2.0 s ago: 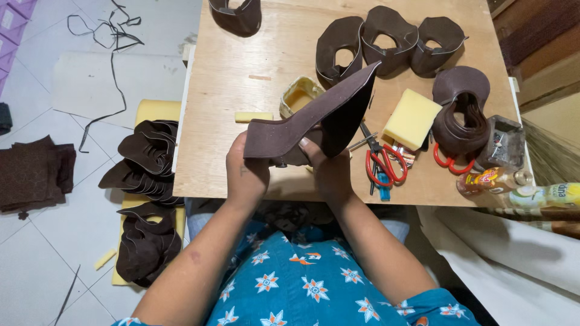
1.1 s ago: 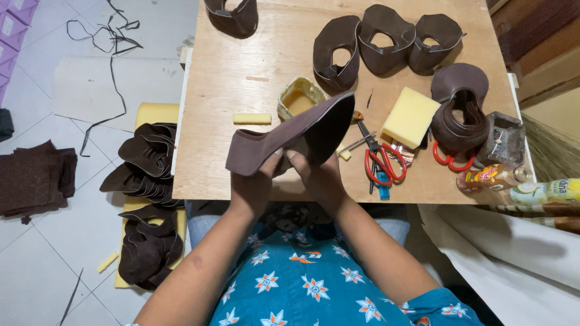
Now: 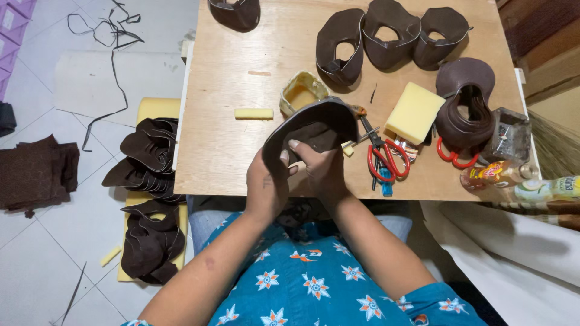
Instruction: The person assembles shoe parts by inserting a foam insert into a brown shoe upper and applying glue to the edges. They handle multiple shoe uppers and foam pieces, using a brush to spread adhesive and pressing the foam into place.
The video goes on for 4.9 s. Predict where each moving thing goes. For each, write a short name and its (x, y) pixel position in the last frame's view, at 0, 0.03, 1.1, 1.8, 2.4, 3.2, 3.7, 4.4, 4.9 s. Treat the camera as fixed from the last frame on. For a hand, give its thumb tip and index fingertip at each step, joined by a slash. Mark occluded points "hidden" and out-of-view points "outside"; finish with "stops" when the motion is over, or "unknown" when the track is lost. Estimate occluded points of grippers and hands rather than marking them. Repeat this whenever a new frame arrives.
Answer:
brown leather shoe upper: (308, 131) (312, 126) (308, 131) (286, 151) (303, 140) (297, 128) (269, 186) (261, 180) (263, 201)
left hand: (284, 149)/(287, 139) (284, 149)/(288, 141) (277, 153)/(255, 130) (279, 148)/(275, 136) (293, 150)/(287, 123) (274, 150)/(276, 141) (267, 144)/(268, 145) (282, 162)/(277, 137) (289, 175)/(289, 150)
right hand: (291, 143)/(292, 132) (293, 142)/(296, 130) (314, 133)/(311, 119) (292, 149)/(298, 123) (339, 133)/(330, 111) (316, 134)/(317, 130) (315, 162)/(306, 134) (313, 145)/(304, 135) (302, 173)/(292, 145)

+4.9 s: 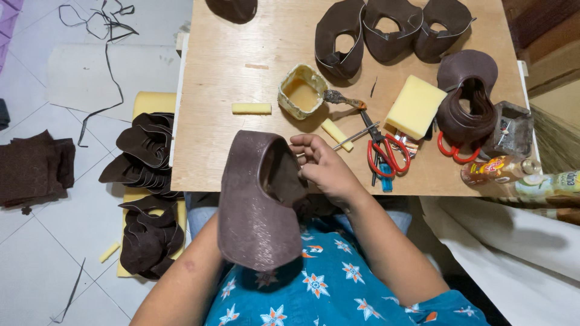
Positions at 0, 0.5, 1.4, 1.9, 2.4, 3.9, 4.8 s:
brown leather shoe upper: (261, 197) (261, 199) (241, 128) (229, 155) (267, 200) (286, 216) (287, 217)
left hand: (288, 171)/(287, 146) (289, 199)/(281, 152) (264, 150)/(279, 142) (273, 155)/(285, 146) (272, 155)/(275, 142) (281, 166)/(281, 158) (273, 161)/(270, 161)
right hand: (300, 169)/(291, 141) (296, 169)/(289, 148) (322, 134)/(330, 124) (299, 130)/(302, 108) (284, 170)/(285, 163) (295, 154)/(296, 137) (290, 172)/(298, 144)

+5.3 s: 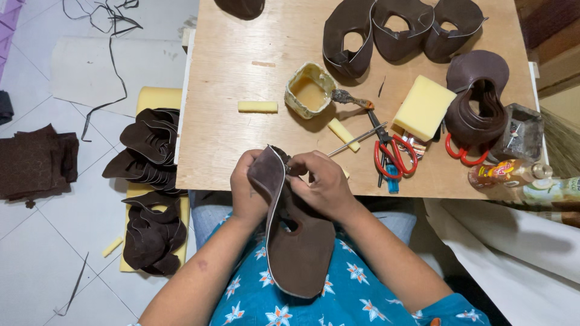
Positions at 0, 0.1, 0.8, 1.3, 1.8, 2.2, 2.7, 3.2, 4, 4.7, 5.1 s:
brown leather shoe upper: (292, 222) (294, 214) (295, 224) (296, 217) (265, 215) (272, 221) (268, 190) (259, 175) (302, 217) (297, 208) (299, 208)
left hand: (283, 170)/(271, 159) (280, 168)/(271, 157) (289, 175)/(282, 161) (288, 174)/(285, 163) (290, 171)/(291, 164) (287, 172)/(282, 157) (281, 166)/(285, 158) (274, 157)/(280, 153) (285, 172)/(284, 165) (275, 174)/(274, 168) (273, 168)/(276, 160)
right hand: (288, 179)/(293, 164) (288, 181)/(291, 165) (294, 169)/(307, 151) (311, 155)/(316, 135) (302, 166)/(302, 150) (297, 176)/(298, 156) (298, 176)/(299, 153) (300, 165)/(302, 139) (295, 173)/(286, 152) (305, 172)/(298, 154) (313, 170)/(308, 152)

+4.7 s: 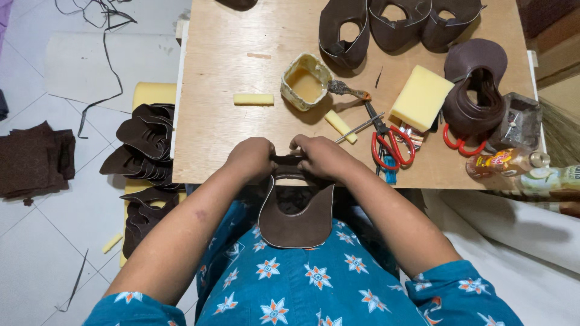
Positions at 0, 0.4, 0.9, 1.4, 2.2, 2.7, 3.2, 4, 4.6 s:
brown leather shoe upper: (295, 201) (297, 201) (297, 175) (305, 175) (315, 196) (321, 183) (320, 135) (343, 112) (313, 145)
left hand: (272, 167)/(271, 162) (270, 162)/(273, 153) (272, 117)/(299, 127) (306, 163)/(316, 154) (314, 185)/(313, 185) (319, 190)/(317, 182) (289, 188)/(300, 171) (297, 156)/(277, 123) (312, 176)/(304, 175)
right hand: (303, 165)/(295, 147) (310, 163)/(305, 145) (328, 138)/(331, 125) (324, 156)/(335, 124) (309, 188)/(325, 138) (317, 175)/(324, 132) (338, 158)/(328, 127) (340, 168)/(337, 152) (326, 170)/(322, 147)

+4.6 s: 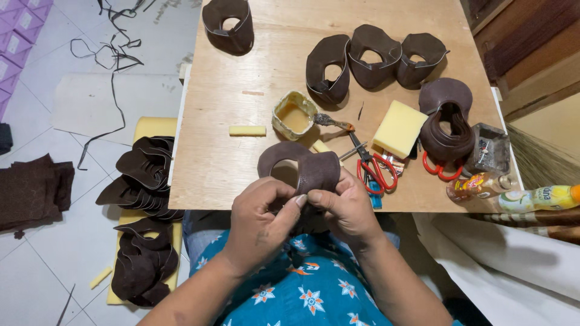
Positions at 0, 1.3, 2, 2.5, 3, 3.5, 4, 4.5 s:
brown leather shoe upper: (301, 170) (300, 195) (306, 190) (301, 161) (297, 152) (280, 123) (272, 149) (283, 191)
left hand: (300, 199)/(293, 198) (293, 195)/(300, 176) (290, 202)/(300, 185) (287, 201)/(296, 190) (286, 196)/(292, 187) (253, 201)/(264, 157) (251, 184)/(231, 160) (243, 182)/(238, 164)
right hand: (313, 194)/(310, 173) (319, 178)/(316, 163) (325, 178)/(332, 151) (329, 194)/(338, 154) (316, 186)/(325, 157) (298, 204)/(295, 184) (294, 189)/(307, 156) (287, 163)/(289, 150)

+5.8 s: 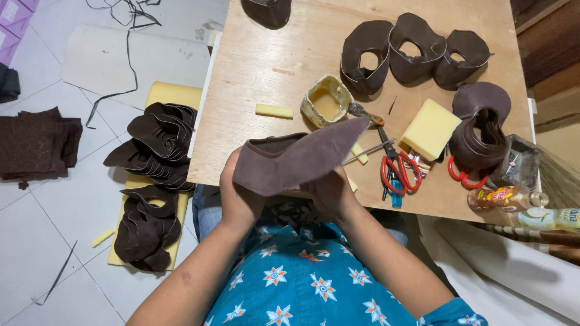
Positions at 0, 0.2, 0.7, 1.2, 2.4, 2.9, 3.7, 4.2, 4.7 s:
brown leather shoe upper: (295, 163) (305, 166) (306, 167) (302, 148) (294, 140) (303, 162) (299, 146) (327, 160) (327, 163)
left hand: (272, 167)/(262, 147) (274, 167)/(267, 148) (273, 166)/(267, 148) (277, 166)/(284, 163) (272, 160)/(274, 152) (280, 175)/(277, 166) (287, 173)/(283, 162) (290, 181)/(284, 161) (292, 182)/(282, 158)
right hand: (308, 158)/(297, 158) (317, 162)/(309, 151) (302, 173)/(299, 163) (299, 173)/(299, 176) (303, 194)/(306, 171) (300, 192)/(303, 179) (303, 191)/(307, 188) (306, 173)/(304, 164) (308, 179)/(307, 167)

